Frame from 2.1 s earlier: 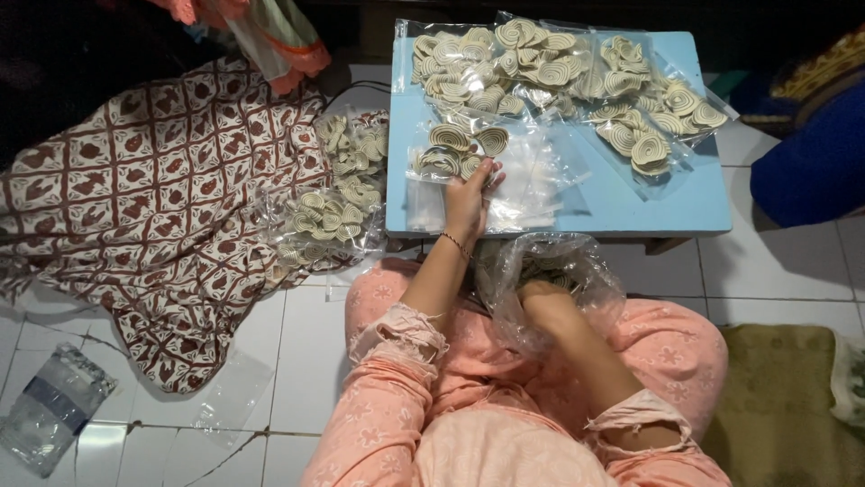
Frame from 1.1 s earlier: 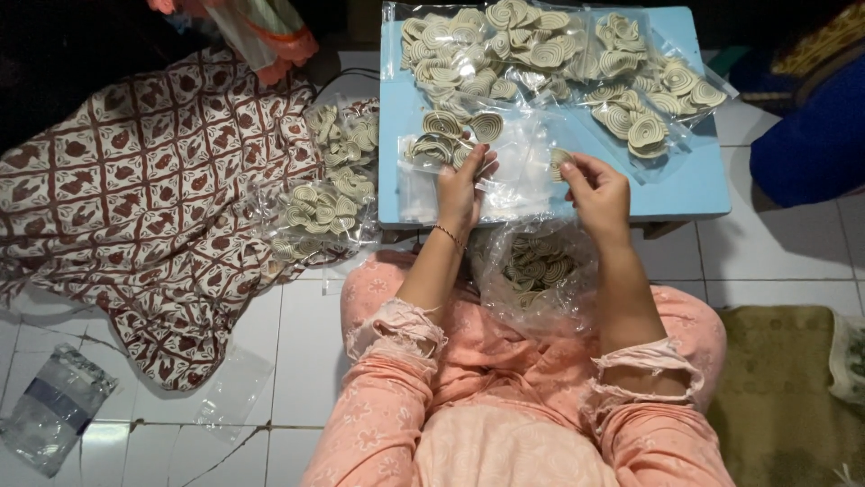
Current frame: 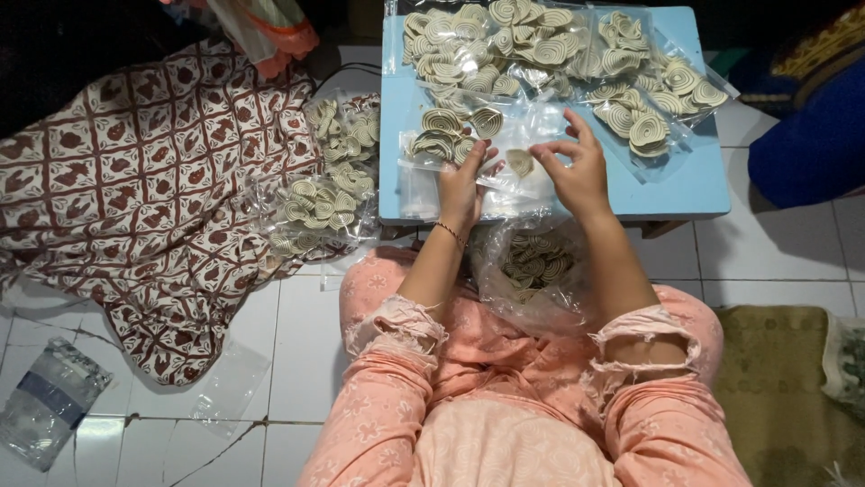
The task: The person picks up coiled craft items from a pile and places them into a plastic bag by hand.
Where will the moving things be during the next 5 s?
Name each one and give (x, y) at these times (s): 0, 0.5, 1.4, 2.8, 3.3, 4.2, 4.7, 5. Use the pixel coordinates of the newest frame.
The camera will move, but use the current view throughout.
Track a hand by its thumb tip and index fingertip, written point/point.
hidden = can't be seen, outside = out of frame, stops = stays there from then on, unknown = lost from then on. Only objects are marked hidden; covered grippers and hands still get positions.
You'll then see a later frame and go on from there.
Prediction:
small spiral chip: (519, 162) (495, 170) stops
large oval spiral chip: hidden hidden hidden (585, 155) (530, 143) (506, 138) (495, 136) (494, 135)
right hand: (537, 151)/(539, 149) (524, 177)/(515, 168) (513, 278)/(517, 275) (614, 163)/(610, 162) (548, 160)/(556, 152) (539, 152)/(534, 138) (548, 169)/(542, 145) (544, 248)/(531, 246)

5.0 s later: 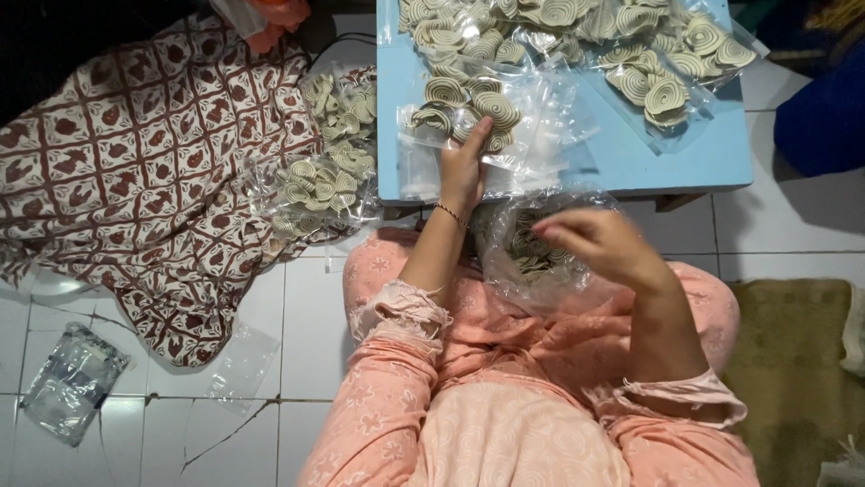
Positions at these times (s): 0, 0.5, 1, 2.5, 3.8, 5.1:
dark-striped spiral chip: hidden hidden hidden hidden (552, 118) (515, 97)
right hand: (548, 232)/(534, 229) (527, 255)/(534, 245) (531, 246)/(534, 238) (518, 247)/(519, 244) (561, 134)/(573, 122) (540, 125)/(536, 122)

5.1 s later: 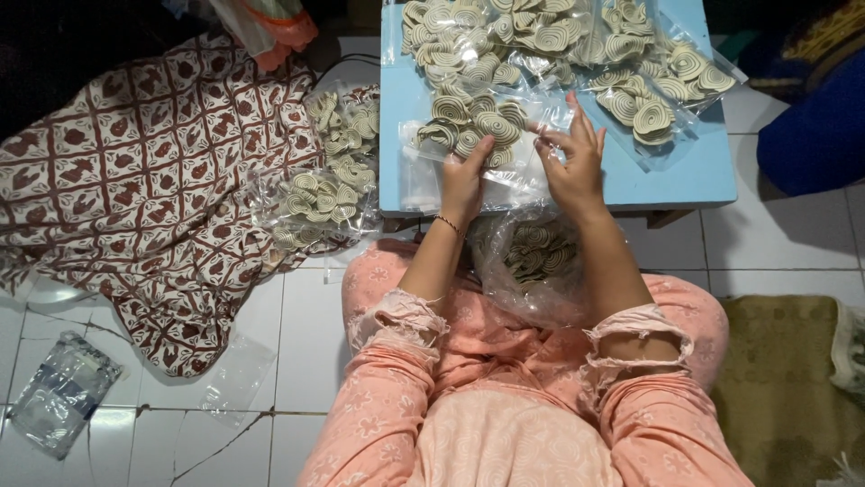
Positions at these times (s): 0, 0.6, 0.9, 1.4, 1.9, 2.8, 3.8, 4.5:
left hand: (490, 140)/(485, 129) (493, 145)/(488, 137) (492, 141)/(488, 133) (492, 147)/(488, 142) (490, 142)/(485, 133) (501, 150)/(492, 137) (503, 156)/(481, 131) (503, 160)/(482, 134)
right hand: (536, 140)/(533, 137) (537, 137)/(535, 130) (548, 145)/(543, 135) (541, 138)/(550, 130) (544, 138)/(537, 134) (576, 133)/(564, 121) (542, 133)/(548, 131) (557, 115)/(556, 117)

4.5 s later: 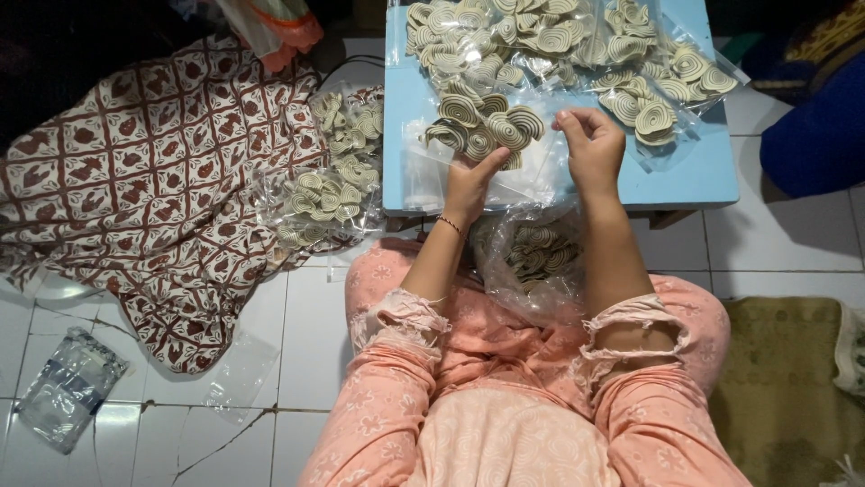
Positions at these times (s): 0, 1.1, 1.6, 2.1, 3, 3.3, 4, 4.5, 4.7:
clear plastic bag of spiral chips: (491, 130) (488, 127) (486, 127) (484, 128) (483, 126) (477, 129) (483, 125) (471, 114) (468, 114)
dark-striped spiral chip: (526, 122) (522, 120) (518, 119) (517, 117) (515, 114) (506, 112) hidden hidden hidden
left hand: (506, 159)/(485, 134) (502, 155)/(483, 132) (502, 151)/(484, 128) (500, 146)/(480, 125) (496, 144)/(479, 124) (486, 142)/(480, 130) (492, 142)/(482, 153) (478, 142)/(477, 147) (471, 133)/(475, 136)
right hand: (560, 114)/(559, 116) (550, 127)/(550, 131) (541, 144)/(542, 145) (532, 154)/(543, 166) (519, 176)/(524, 180) (569, 151)/(548, 142) (532, 157)/(530, 139) (491, 170)/(516, 137) (496, 171)/(514, 137)

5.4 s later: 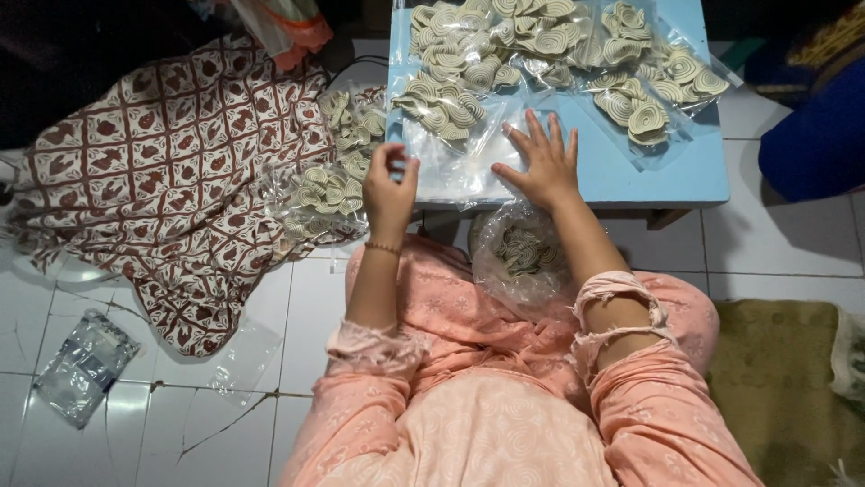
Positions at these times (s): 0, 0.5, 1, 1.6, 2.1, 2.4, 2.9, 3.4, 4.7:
clear plastic bag of spiral chips: (441, 106) (441, 106) (375, 96) (343, 180) stops
left hand: (418, 162)/(403, 150) (391, 124)/(410, 100) (356, 150)/(354, 130) (327, 188)/(295, 200) (426, 163)/(406, 119) (509, 165)/(485, 118) (523, 162)/(514, 117) (516, 175)/(482, 121) (485, 155)/(465, 117)
right hand: (489, 165)/(504, 127) (490, 165)/(504, 127) (494, 162)/(507, 125) (493, 161)/(520, 114) (492, 159)/(523, 109) (489, 158)/(521, 107) (495, 159)/(523, 112) (520, 146)/(548, 113) (544, 132)/(544, 124)

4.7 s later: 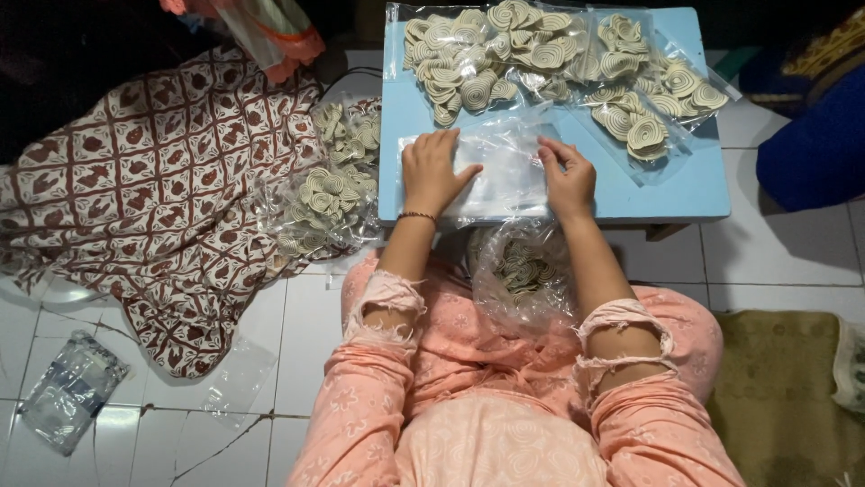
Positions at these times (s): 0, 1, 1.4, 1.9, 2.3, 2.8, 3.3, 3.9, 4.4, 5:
empty clear plastic bag: (492, 165) (484, 169) (488, 162) (483, 164) (488, 157) (486, 158) (544, 116) (546, 97) (531, 108) (561, 91)
empty clear plastic bag: hidden hidden (487, 164) (484, 165) (489, 160) (489, 160) (482, 164) (464, 163) (379, 118) (350, 108)
left hand: (480, 172)/(459, 133) (436, 141)/(418, 119) (438, 141)/(437, 138) (408, 138)/(424, 129) (425, 135)/(431, 134) (425, 135)/(434, 132) (481, 166)/(449, 123) (419, 144)/(419, 140) (394, 120)/(395, 124) (420, 150)/(399, 142)
right hand: (540, 149)/(540, 141) (549, 146)/(550, 147) (567, 142)/(566, 141) (550, 150)/(557, 134) (563, 142)/(570, 140) (562, 143)/(567, 138) (601, 138)/(608, 136) (610, 137)/(614, 130) (571, 142)/(592, 121) (597, 137)/(608, 126)

